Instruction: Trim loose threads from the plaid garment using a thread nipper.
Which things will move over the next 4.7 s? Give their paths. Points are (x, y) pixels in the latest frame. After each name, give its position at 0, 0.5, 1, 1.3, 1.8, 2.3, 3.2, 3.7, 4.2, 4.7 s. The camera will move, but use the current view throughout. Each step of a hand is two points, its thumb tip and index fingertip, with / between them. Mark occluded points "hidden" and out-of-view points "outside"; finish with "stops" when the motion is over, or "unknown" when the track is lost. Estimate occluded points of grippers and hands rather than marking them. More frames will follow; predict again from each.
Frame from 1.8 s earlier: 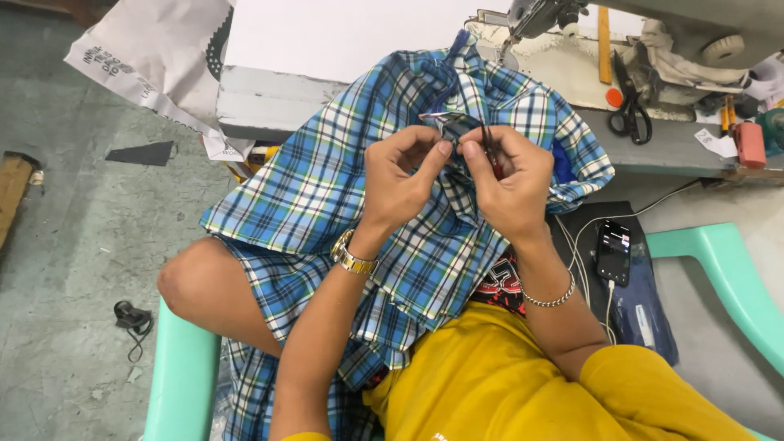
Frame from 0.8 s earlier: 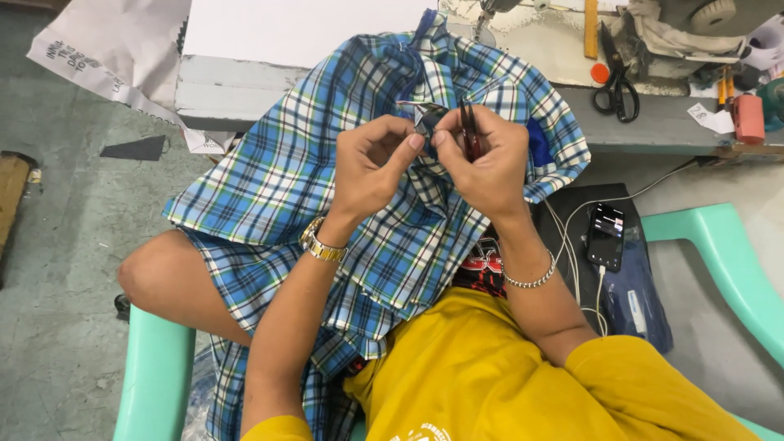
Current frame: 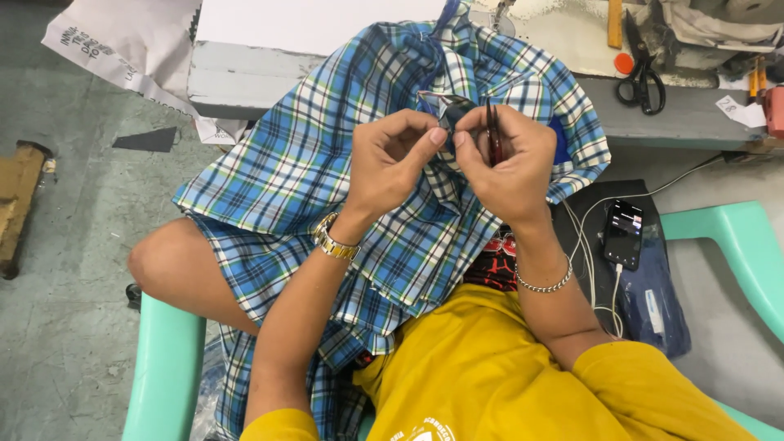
red-handled thread nipper: (494, 137) (483, 146) (498, 162) (498, 156) (498, 157) (485, 181) (465, 167) (466, 165) (472, 166) (493, 169)
left hand: (441, 127)/(448, 130) (447, 137)/(454, 137) (446, 134)/(452, 133) (444, 136)/(453, 133) (451, 143)/(450, 123) (431, 123)/(437, 123) (427, 125)/(424, 125) (429, 125)/(427, 128) (430, 122)/(433, 118) (432, 124)/(438, 119)
right hand: (463, 127)/(456, 128) (459, 133)/(455, 135) (508, 136)/(478, 135) (442, 157)/(473, 124) (465, 152)/(464, 160) (475, 169)/(445, 179) (447, 161)/(428, 176) (446, 161)/(430, 176) (454, 154)/(433, 174) (462, 149)/(466, 137)

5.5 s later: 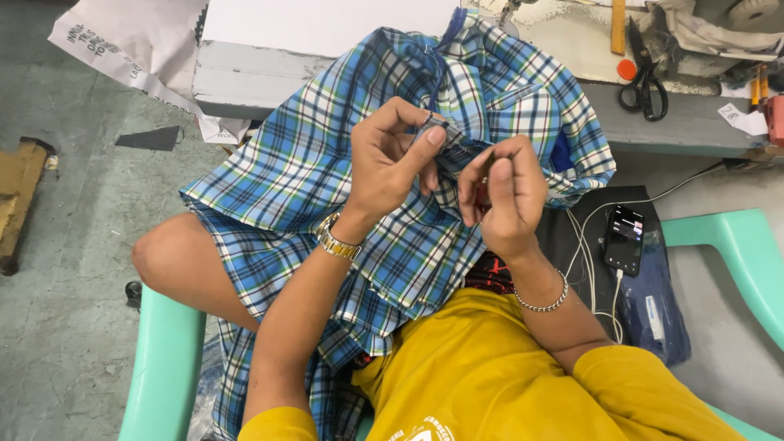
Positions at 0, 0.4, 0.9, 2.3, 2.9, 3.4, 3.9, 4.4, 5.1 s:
blue plaid garment: (392, 189) (393, 188) (390, 190) (390, 189) (389, 188) (389, 188) (415, 159) (419, 171) (378, 199)
red-handled thread nipper: (485, 189) (480, 170) (481, 165) (508, 172) (496, 164) (499, 167) (483, 153) (600, 268) (540, 239)
left hand: (434, 131)/(436, 130) (439, 131)/(440, 131) (436, 132)/(439, 131) (436, 128)/(442, 130) (448, 137)/(448, 140) (430, 120)/(433, 129) (440, 106)/(445, 94) (406, 144)/(395, 135) (424, 173)/(423, 165)
right hand: (506, 163)/(472, 167) (465, 152)/(446, 169) (467, 149)/(449, 165) (491, 155)/(476, 159) (479, 145)/(471, 150) (475, 145)/(475, 146) (449, 144)/(472, 102) (546, 255)/(552, 275) (725, 354)/(733, 337)

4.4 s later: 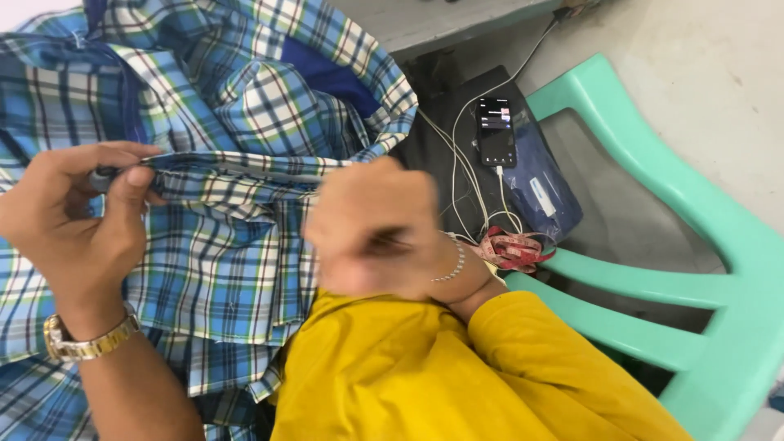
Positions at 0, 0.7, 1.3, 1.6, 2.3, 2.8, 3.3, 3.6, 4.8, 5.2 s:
blue plaid garment: (196, 184) (154, 244) (132, 277) (127, 284) (143, 299) stops
red-handled thread nipper: (386, 243) (345, 214) (322, 198) (264, 90) (161, 186) (171, 193) stops
left hand: (147, 164)/(132, 155) (194, 188)/(183, 181) (82, 212)/(85, 230) (50, 211)/(37, 189) (114, 193)/(101, 191) (104, 203)/(104, 186) (102, 205)/(108, 189) stops
right hand: (312, 262)/(338, 276) (561, 253)/(553, 242) (275, 221)/(277, 162) (219, 76)/(209, 35) (137, 195)/(148, 190) (145, 197)/(160, 200) (143, 197)/(158, 203) (144, 201)/(157, 204) (146, 198)/(158, 202) (146, 196)/(157, 197)

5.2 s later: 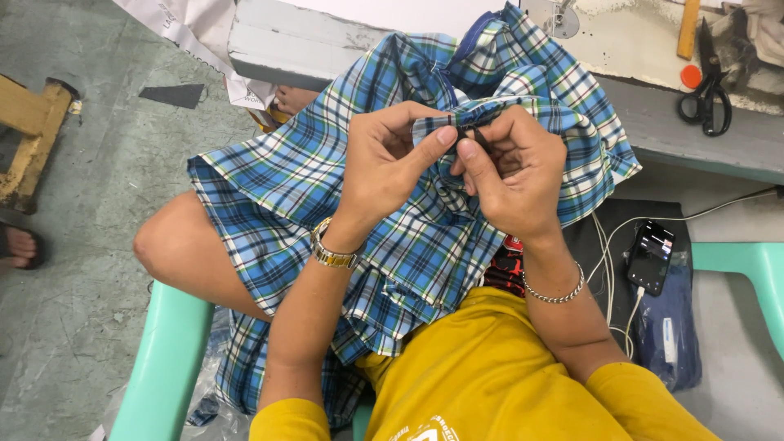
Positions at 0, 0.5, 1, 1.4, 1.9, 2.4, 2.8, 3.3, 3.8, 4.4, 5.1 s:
red-handled thread nipper: (483, 145) (492, 150) (516, 126) (501, 134) (537, 141) (532, 162) (503, 173) (521, 162) (517, 153) (522, 142) (515, 146)
left hand: (445, 130)/(451, 121) (447, 129)/(451, 118) (445, 129)/(452, 120) (443, 125)/(443, 114) (466, 140)/(467, 121) (462, 130)/(459, 123) (453, 116)/(447, 92) (463, 135)/(460, 97) (464, 143)/(469, 107) (463, 138)/(463, 98) (465, 141)/(469, 106)
right hand: (465, 138)/(467, 143) (461, 131)/(461, 119) (494, 112)/(485, 126) (453, 115)/(461, 91) (481, 123)/(497, 109) (474, 157)/(492, 152) (449, 163)/(462, 144) (475, 135)/(473, 137) (476, 135)/(478, 137) (488, 123)/(485, 135) (478, 138)/(476, 140)

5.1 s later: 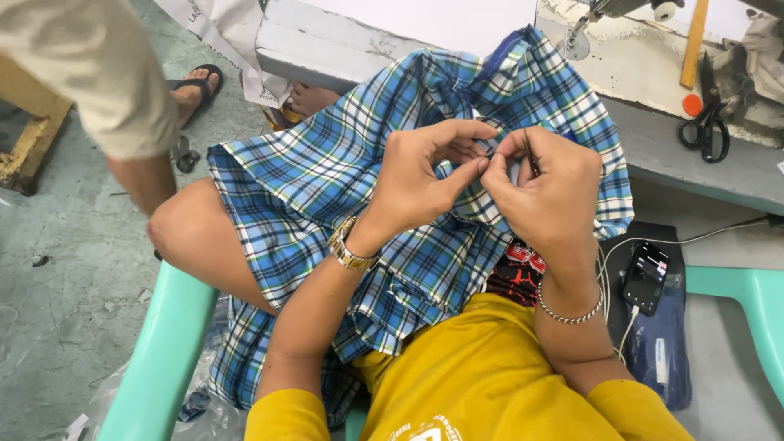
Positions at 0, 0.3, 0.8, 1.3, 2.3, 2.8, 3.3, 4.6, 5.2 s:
blue plaid garment: (416, 206) (415, 206) (404, 209) (410, 210) (409, 214) (410, 210) (413, 210) (412, 217) (404, 230)
red-handled thread nipper: (534, 167) (543, 164) (524, 152) (525, 163) (512, 166) (516, 167) (520, 169) (555, 300) (600, 236)
left hand: (487, 158)/(493, 125) (487, 159)/(492, 128) (475, 142)/(471, 111) (476, 142)/(471, 115) (478, 155)/(476, 126) (477, 158)/(477, 129) (479, 161)/(479, 130) (498, 177)/(533, 106) (473, 145)/(508, 99)
right hand: (498, 156)/(496, 158) (505, 160)/(503, 163) (528, 152)/(494, 148) (492, 163)/(511, 145) (483, 165)/(497, 158) (482, 168)/(497, 161) (482, 170)/(496, 163) (529, 315)/(537, 309) (560, 234)/(536, 221)

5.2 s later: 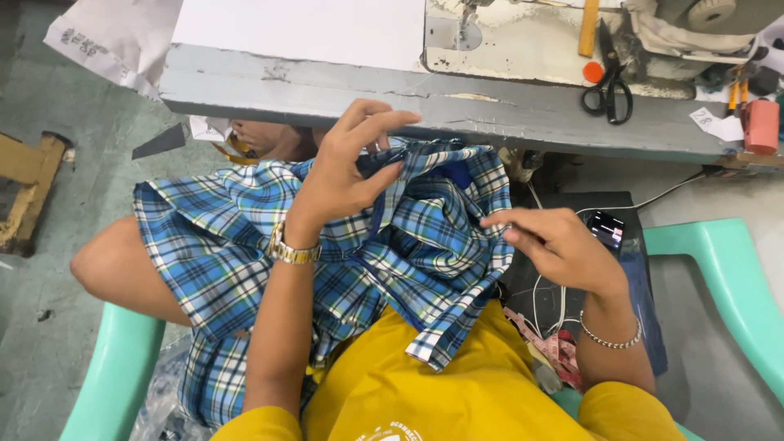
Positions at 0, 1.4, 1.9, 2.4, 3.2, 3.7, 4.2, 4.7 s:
blue plaid garment: (349, 251) (330, 232) (338, 229) (330, 245) (324, 256) (309, 257) stops
red-handled thread nipper: (521, 233) (533, 111) (533, 111) (533, 111) (540, 92) (533, 95) (518, 172) (493, 175)
left hand: (399, 161)/(415, 116) (288, 121)/(292, 135) (264, 124)/(273, 127) (314, 174)/(313, 164) (389, 209)/(387, 210) (417, 194)/(414, 190) (456, 186)/(451, 178) (461, 193)/(452, 183)

